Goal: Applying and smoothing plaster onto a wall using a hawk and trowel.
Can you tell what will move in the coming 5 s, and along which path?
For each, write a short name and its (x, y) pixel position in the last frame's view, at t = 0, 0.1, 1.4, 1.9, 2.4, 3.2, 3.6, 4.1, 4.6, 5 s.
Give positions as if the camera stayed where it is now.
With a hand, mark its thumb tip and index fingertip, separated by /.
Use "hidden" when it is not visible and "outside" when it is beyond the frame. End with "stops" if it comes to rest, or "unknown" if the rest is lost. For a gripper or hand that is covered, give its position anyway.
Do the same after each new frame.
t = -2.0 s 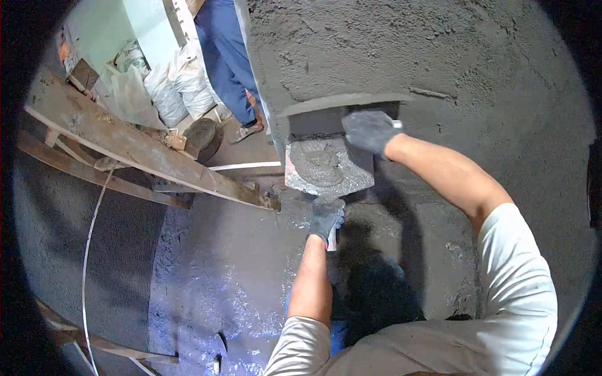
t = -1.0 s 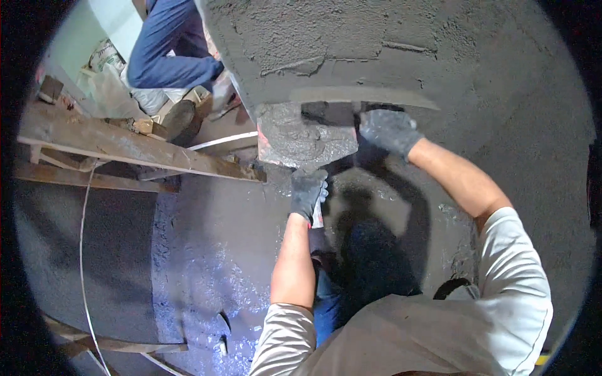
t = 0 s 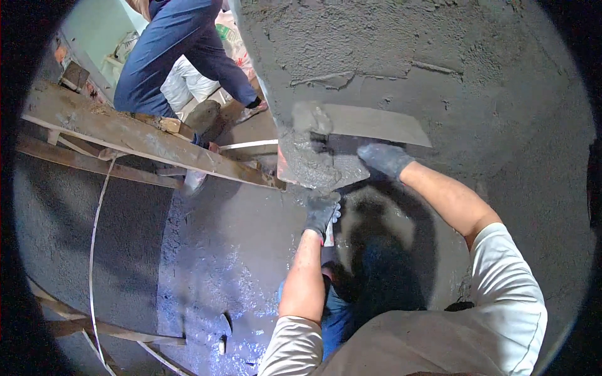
steel plastering trowel: (367, 124) (348, 122) (327, 22) (355, 52) (393, 18) (382, 137) (399, 133) (354, 105) (388, 58) (398, 82)
plaster hawk with red marks: (322, 164) (323, 157) (332, 147) (347, 146) (343, 148) (359, 159) (358, 146) (353, 172) (358, 159) (363, 158)
left hand: (341, 196)/(339, 199) (339, 193)/(338, 197) (342, 188)/(340, 188) (356, 187)/(356, 195) (355, 188)/(353, 193) (374, 197)/(373, 197) (369, 194)/(365, 194) (371, 219)/(367, 215) (372, 199)/(374, 201) (377, 195)/(374, 192)
right hand: (365, 157)/(363, 149) (346, 148)/(346, 140) (335, 68)/(338, 75) (360, 79)/(366, 68) (392, 49)/(394, 39) (377, 182)/(381, 181) (413, 170)/(411, 146) (359, 129)/(360, 123) (396, 92)/(399, 79) (407, 112)/(410, 101)

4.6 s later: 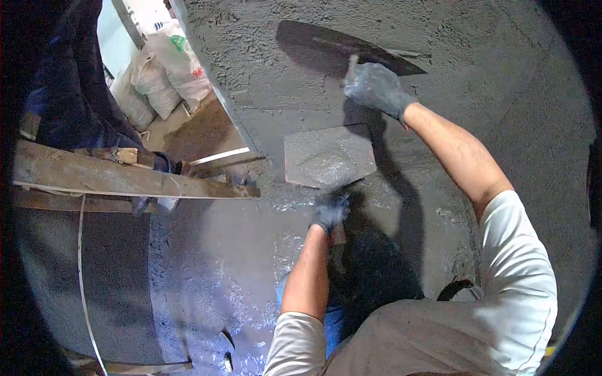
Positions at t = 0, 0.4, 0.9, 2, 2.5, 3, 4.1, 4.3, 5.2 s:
steel plastering trowel: (350, 48) (363, 72) (393, 103) (366, 128) (311, 134) (296, 79) (269, 42) (317, 13) (362, 134)
plaster hawk with red marks: (329, 157) (334, 155) (317, 149) (325, 153) (315, 194) (316, 179) (310, 173) (313, 169) (334, 160)
left hand: (350, 196)/(352, 198) (354, 191)/(351, 188) (340, 186)/(342, 191) (341, 204)/(338, 192) (341, 212)/(349, 210) (342, 203)/(341, 200) (341, 210)/(337, 211) (345, 210)/(343, 211) (360, 198)/(358, 204)
right hand: (361, 83)/(364, 69) (375, 103)/(377, 90) (400, 135)/(409, 131) (387, 156)/(383, 141) (317, 154)/(317, 148) (308, 114)/(310, 114) (281, 78)/(281, 76) (290, 58)/(288, 56) (375, 181)/(372, 176)

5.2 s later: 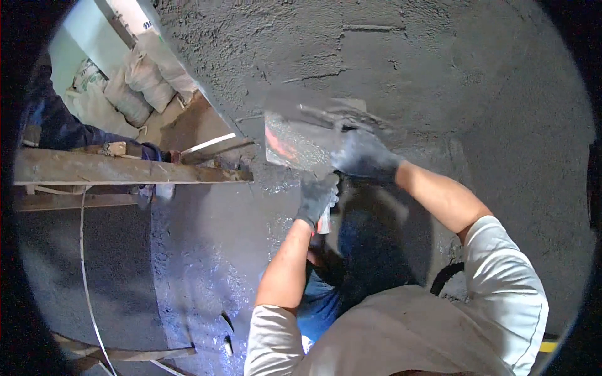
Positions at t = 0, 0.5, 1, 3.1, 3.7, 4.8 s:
steel plastering trowel: (331, 113) (335, 112) (307, 66) (359, 125) (385, 102) (459, 40)
plaster hawk with red marks: (309, 141) (325, 164) (310, 155) (334, 138) (360, 153) (346, 138)
left hand: (337, 177)/(336, 184) (339, 205)/(341, 200) (331, 187)/(333, 189) (343, 183)/(342, 181) (357, 188)/(354, 188) (372, 175)/(370, 176)
right hand: (348, 159)/(345, 154) (340, 128)/(335, 112) (321, 90)/(323, 85) (366, 153)/(366, 147) (388, 118)/(388, 113) (461, 73)/(461, 57)

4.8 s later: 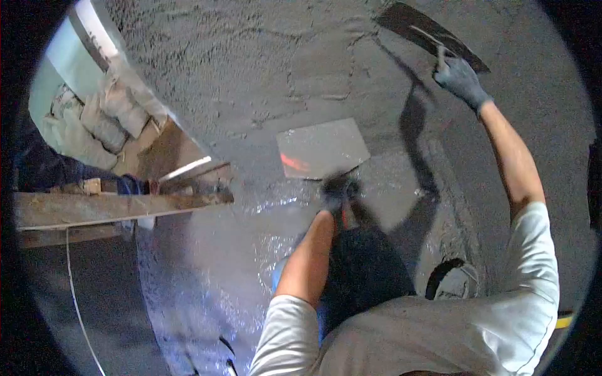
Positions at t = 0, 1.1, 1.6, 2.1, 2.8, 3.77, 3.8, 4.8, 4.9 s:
steel plastering trowel: (433, 38) (482, 290) (478, 290) (475, 285) (489, 217) (398, 144) (396, 143) (410, 21) (392, 52)
plaster hawk with red marks: (323, 149) (408, 295) (410, 294) (415, 292) (428, 242) (340, 149) (338, 149) (343, 141) (339, 143)
left hand: (353, 185)/(350, 185) (377, 296)/(376, 294) (381, 297)/(381, 293) (387, 294)/(385, 291) (394, 249)/(393, 242) (356, 201)/(359, 204) (354, 199)/(359, 202) (361, 175)/(358, 177) (362, 177)/(358, 180)
right hand: (436, 71)/(436, 54) (485, 292)/(486, 292) (465, 300)/(465, 296) (464, 286)/(468, 275) (487, 236)/(489, 231) (391, 157)/(388, 142) (388, 153)/(385, 139) (405, 58)/(410, 55) (403, 72)/(411, 71)

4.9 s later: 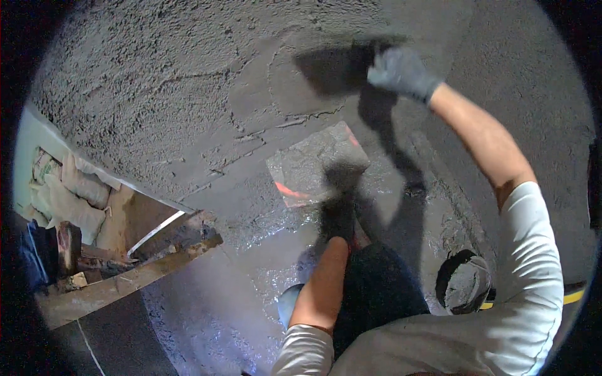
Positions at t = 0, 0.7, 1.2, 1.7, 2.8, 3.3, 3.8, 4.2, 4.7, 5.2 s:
steel plastering trowel: (356, 56) (343, 10) (366, 184) (346, 131) (283, 72) (360, 172) (360, 129) (317, 170) (264, 159) (274, 119)
plaster hawk with red marks: (318, 165) (316, 165) (317, 150) (312, 166) (322, 176) (310, 145) (316, 161) (312, 223) (265, 218) (263, 208)
left hand: (349, 197)/(346, 200) (352, 191)/(344, 184) (352, 205)/(347, 197) (346, 212)/(344, 205) (344, 208)/(349, 204) (346, 200)/(343, 194) (348, 211)/(345, 207) (333, 252)/(332, 247) (292, 242)/(294, 239) (290, 235)/(285, 227)
right hand: (373, 78)/(382, 74) (367, 58)/(384, 52) (371, 203)/(370, 196) (365, 183)/(368, 170) (302, 97)/(310, 86) (368, 201)/(368, 186) (376, 177)/(379, 160) (320, 186)/(311, 171) (276, 175)/(276, 164) (287, 169)/(289, 167)

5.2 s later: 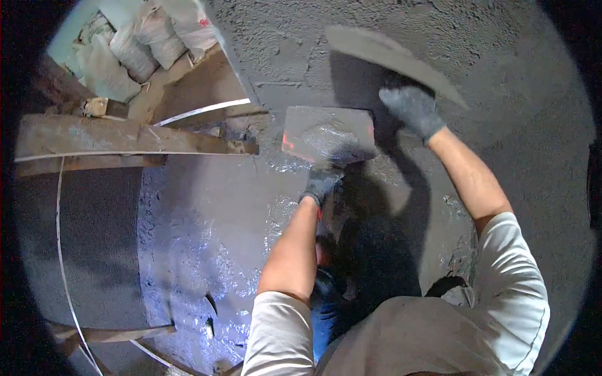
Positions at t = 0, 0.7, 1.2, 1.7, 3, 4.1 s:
steel plastering trowel: (397, 61) (317, 152) (416, 102) (380, 128) (298, 122) (292, 107)
plaster hawk with red marks: (328, 135) (311, 167) (277, 190) (283, 215) (261, 229) (253, 213)
left hand: (342, 174)/(338, 165) (322, 208)/(319, 207) (290, 232)/(291, 226) (299, 254)/(299, 253) (287, 265)/(287, 258) (285, 245)/(298, 245)
right hand: (386, 108)/(387, 107) (329, 189)/(332, 178) (404, 143)/(401, 141) (380, 156)/(378, 152) (307, 119)/(313, 115) (316, 116)/(322, 113)

